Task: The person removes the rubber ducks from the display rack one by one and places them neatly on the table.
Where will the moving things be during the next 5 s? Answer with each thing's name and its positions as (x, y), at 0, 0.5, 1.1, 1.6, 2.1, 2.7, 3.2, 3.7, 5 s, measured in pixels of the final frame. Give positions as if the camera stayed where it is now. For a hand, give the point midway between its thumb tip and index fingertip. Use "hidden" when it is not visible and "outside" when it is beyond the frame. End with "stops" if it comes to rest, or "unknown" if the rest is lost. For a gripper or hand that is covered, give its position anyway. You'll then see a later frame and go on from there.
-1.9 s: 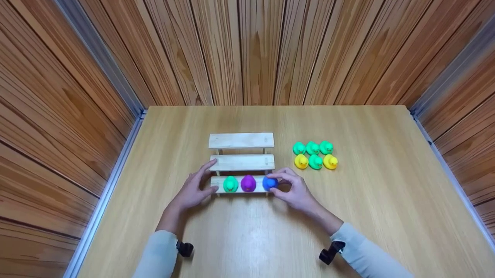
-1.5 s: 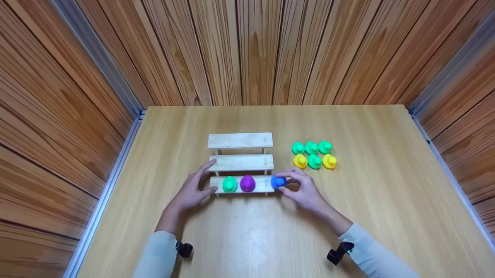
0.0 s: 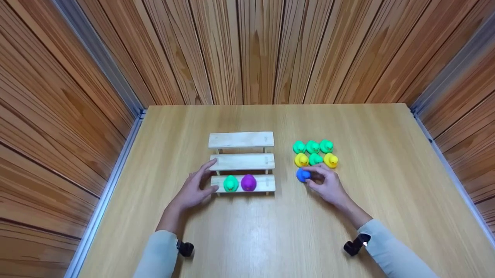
right hand: (307, 176) (307, 176) (307, 172) (304, 170) (291, 174) (272, 178) (262, 180) (251, 184) (248, 186)

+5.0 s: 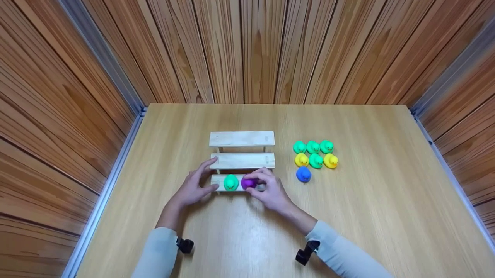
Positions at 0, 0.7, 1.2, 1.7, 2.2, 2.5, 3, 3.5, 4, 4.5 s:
purple rubber duck: (248, 182) (254, 183) (264, 184) (278, 183) (294, 178) (304, 175) (316, 171) (322, 172) (320, 175) (319, 175)
right hand: (248, 185) (254, 186) (265, 187) (279, 185) (295, 180) (305, 178) (319, 173) (325, 174) (324, 178) (323, 178)

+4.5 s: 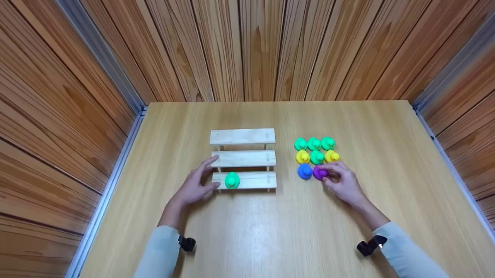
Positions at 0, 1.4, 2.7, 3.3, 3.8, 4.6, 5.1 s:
right hand: (324, 174) (321, 165) (274, 169) (259, 174) (248, 176) (233, 182) (232, 183)

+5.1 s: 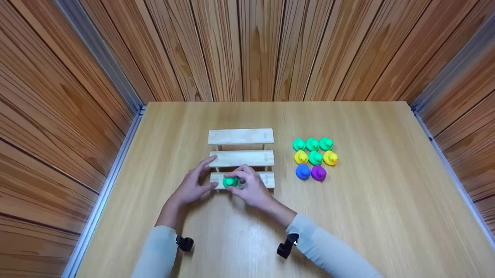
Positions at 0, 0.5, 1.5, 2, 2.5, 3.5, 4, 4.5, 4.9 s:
green rubber duck: (230, 181) (230, 181) (238, 180) (247, 179) (260, 178) (290, 175) (309, 175) (329, 169) (335, 172)
right hand: (230, 183) (229, 184) (238, 184) (248, 184) (261, 183) (293, 178) (314, 178) (333, 172) (338, 174)

